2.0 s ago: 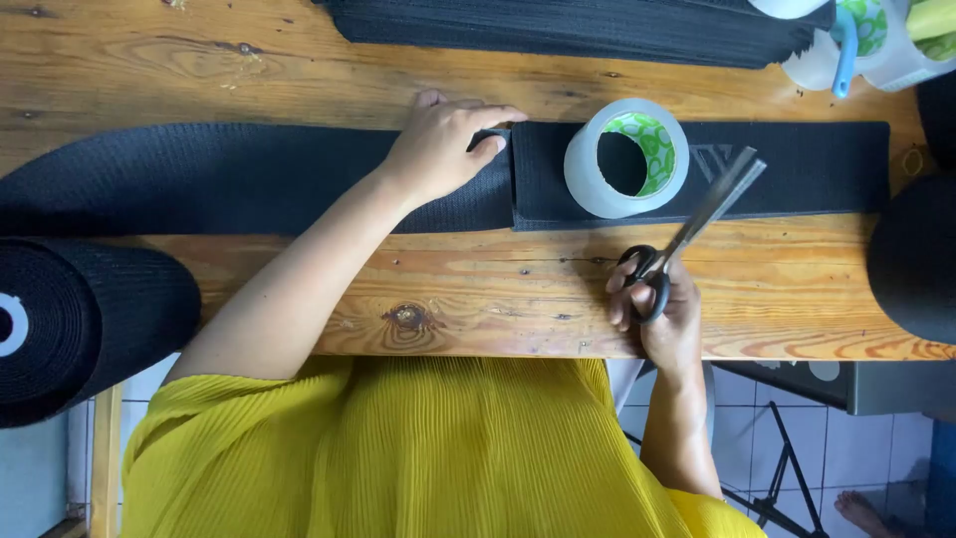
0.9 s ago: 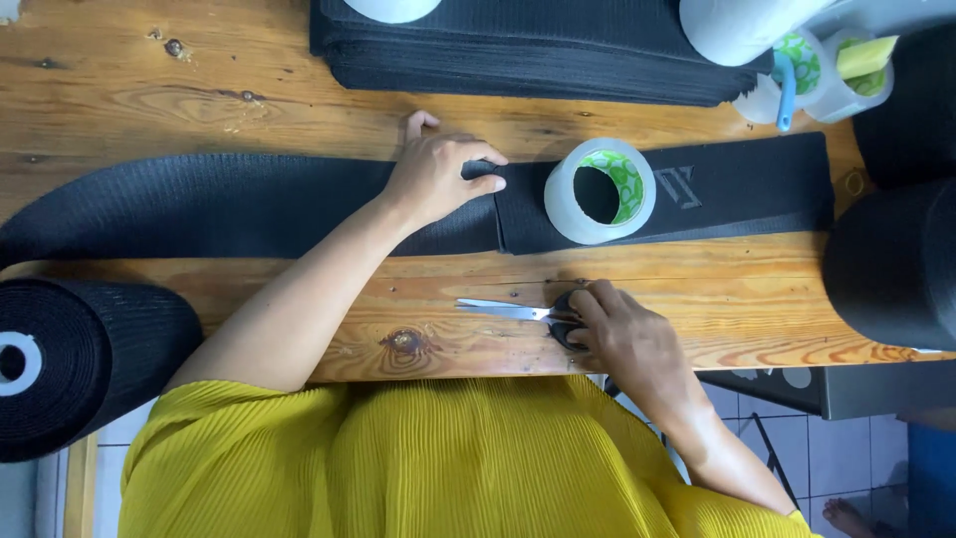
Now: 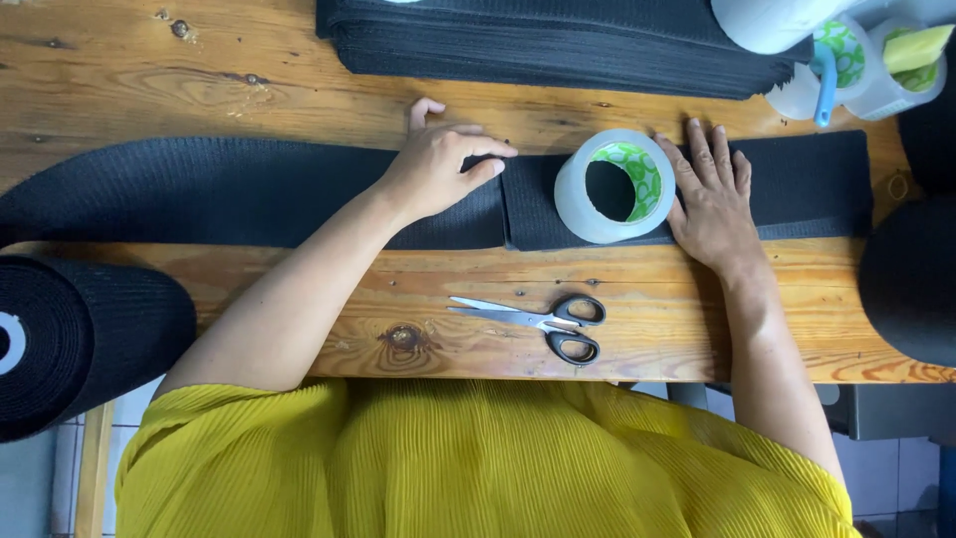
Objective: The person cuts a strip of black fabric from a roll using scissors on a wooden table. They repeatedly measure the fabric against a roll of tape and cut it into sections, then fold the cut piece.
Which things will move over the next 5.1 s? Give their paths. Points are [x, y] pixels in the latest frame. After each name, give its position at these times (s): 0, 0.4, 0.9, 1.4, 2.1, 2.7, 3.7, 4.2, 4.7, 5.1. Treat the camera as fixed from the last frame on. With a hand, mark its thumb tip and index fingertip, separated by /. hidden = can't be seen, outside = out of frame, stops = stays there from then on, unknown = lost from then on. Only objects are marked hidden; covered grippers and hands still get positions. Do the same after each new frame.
long black fabric strip: [254, 191] [252, 200] [255, 197] [263, 198] [293, 195] [286, 195] stops
right hand: [659, 189]/[657, 138] [655, 191]/[656, 138] [653, 188]/[655, 137] [654, 191]/[660, 137] [658, 187]/[667, 141] [656, 188]/[676, 144] [723, 172]/[722, 141] [711, 176]/[710, 144] stops

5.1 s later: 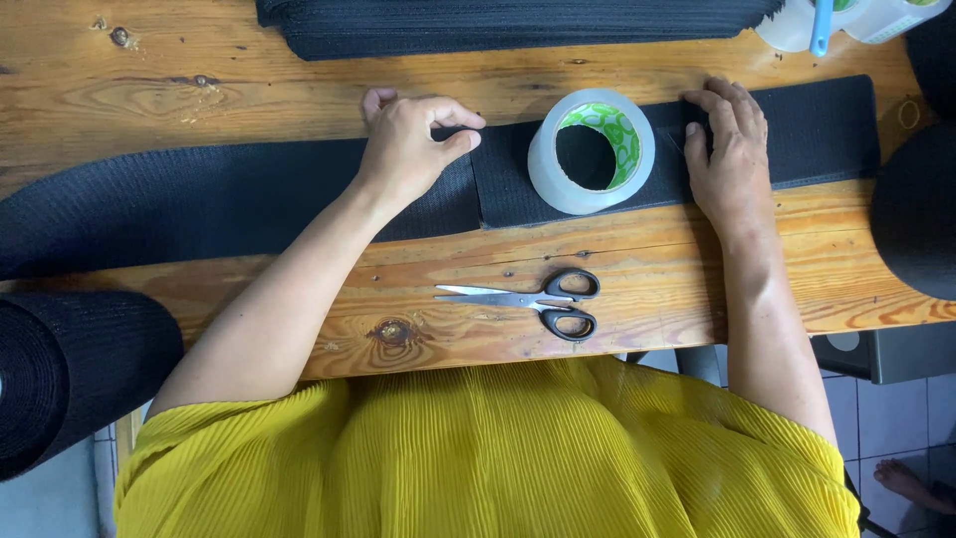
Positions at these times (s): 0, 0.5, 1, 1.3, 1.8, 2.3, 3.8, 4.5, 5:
black-handled scissors: [533, 300] [533, 300] [533, 300] [533, 300] [539, 304] [575, 279] [530, 248] [515, 219] [513, 207]
right hand: [697, 127]/[690, 93] [704, 127]/[694, 94] [710, 127]/[702, 93] [769, 139]/[760, 129] [573, 322]/[576, 299] [594, 329]/[562, 336] [569, 263]/[525, 305] [531, 228]/[495, 265] [530, 214]/[492, 248]

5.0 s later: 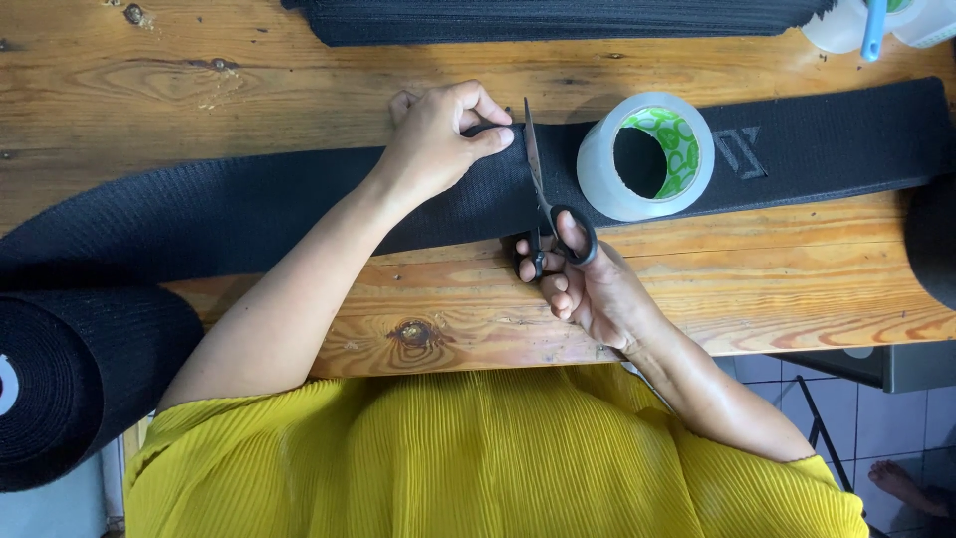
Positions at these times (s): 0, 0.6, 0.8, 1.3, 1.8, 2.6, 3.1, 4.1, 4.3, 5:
right hand: [566, 217]/[521, 248] [564, 216]/[523, 247] [562, 216]/[522, 249] [546, 216]/[518, 247] [548, 216]/[519, 248] [552, 213]/[524, 253] [551, 215]/[525, 256] [548, 219]/[516, 250] stops

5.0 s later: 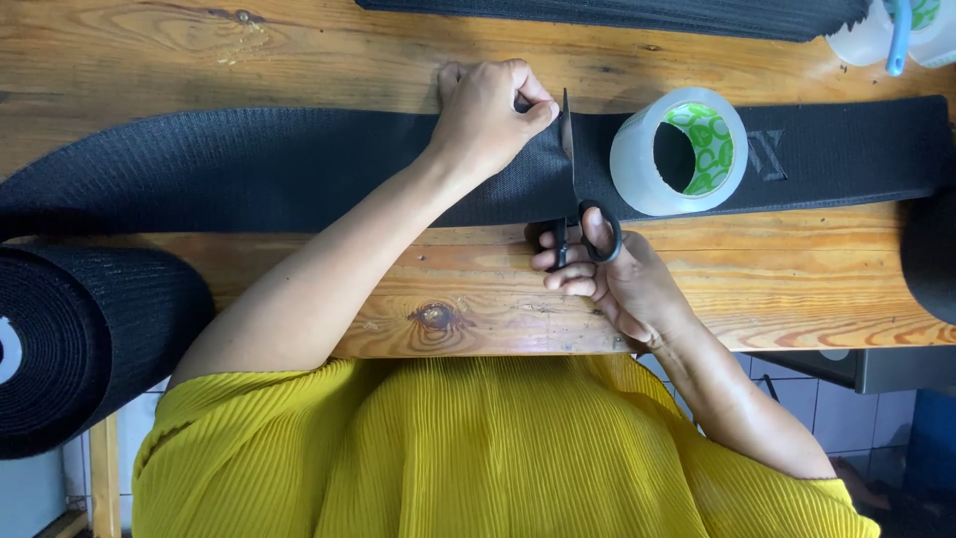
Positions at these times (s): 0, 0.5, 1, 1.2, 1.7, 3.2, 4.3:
black-handled scissors: [575, 199] [577, 200] [603, 263] [626, 291] [641, 228] [644, 257] [608, 307]
long black fabric strip: [288, 169] [289, 168] [282, 166] [280, 167] [275, 167] [268, 163] [275, 159]
right hand: [592, 214]/[544, 240] [593, 217]/[546, 239] [625, 300]/[600, 319] [651, 327]/[640, 338] [630, 267]/[628, 254] [677, 300]/[627, 313] [639, 343]/[643, 319]

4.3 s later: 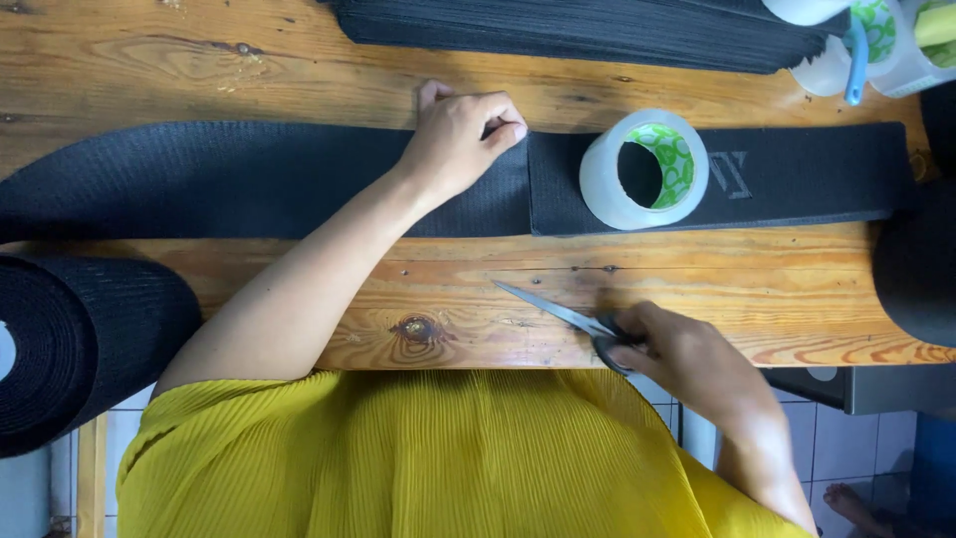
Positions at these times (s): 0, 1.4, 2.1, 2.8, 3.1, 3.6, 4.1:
black-handled scissors: [586, 323] [517, 274] stops
clear tape roll with green core: [644, 169] [624, 149] [621, 149] [618, 152] stops
long black fabric strip: [266, 179] [262, 147] stops
black fabric piece with logo: [724, 178] [724, 178] [724, 178] [724, 178] [724, 178] [724, 178] [758, 163]
left hand: [516, 124]/[513, 142] [495, 172]/[512, 116] [493, 168]/[509, 117] [493, 164]/[505, 117] [499, 147]/[505, 117] stops
right hand: [614, 358]/[619, 334] [665, 137]/[663, 97] [668, 135]/[664, 97] [662, 136]/[661, 98] stops

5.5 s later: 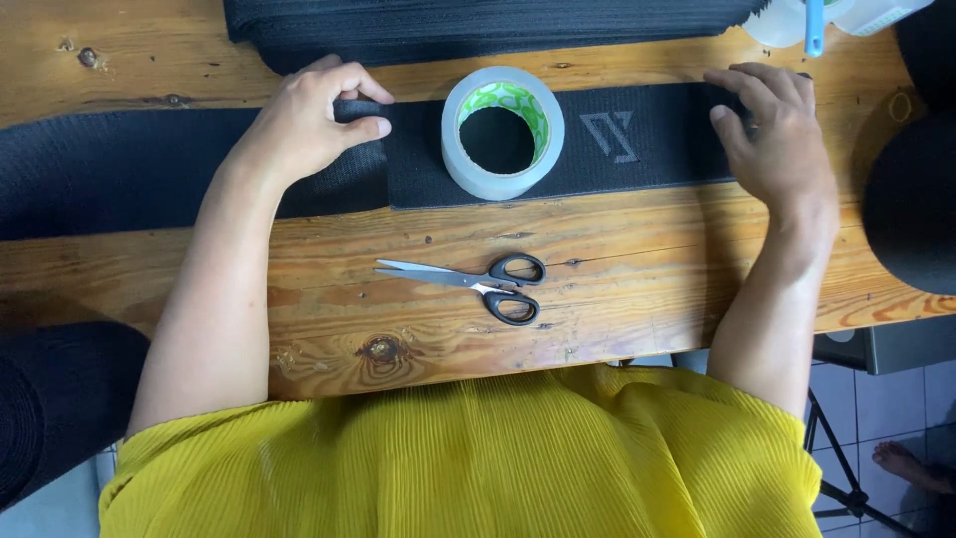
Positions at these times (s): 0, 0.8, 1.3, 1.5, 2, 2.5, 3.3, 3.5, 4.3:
right hand: [721, 111]/[710, 75] [695, 197]/[672, 92] [783, 128]/[785, 76] [861, 111]/[845, 101] [829, 112]/[827, 108] [847, 110]/[869, 98] [823, 117]/[828, 107] [823, 119]/[828, 104] [826, 108]/[806, 86]

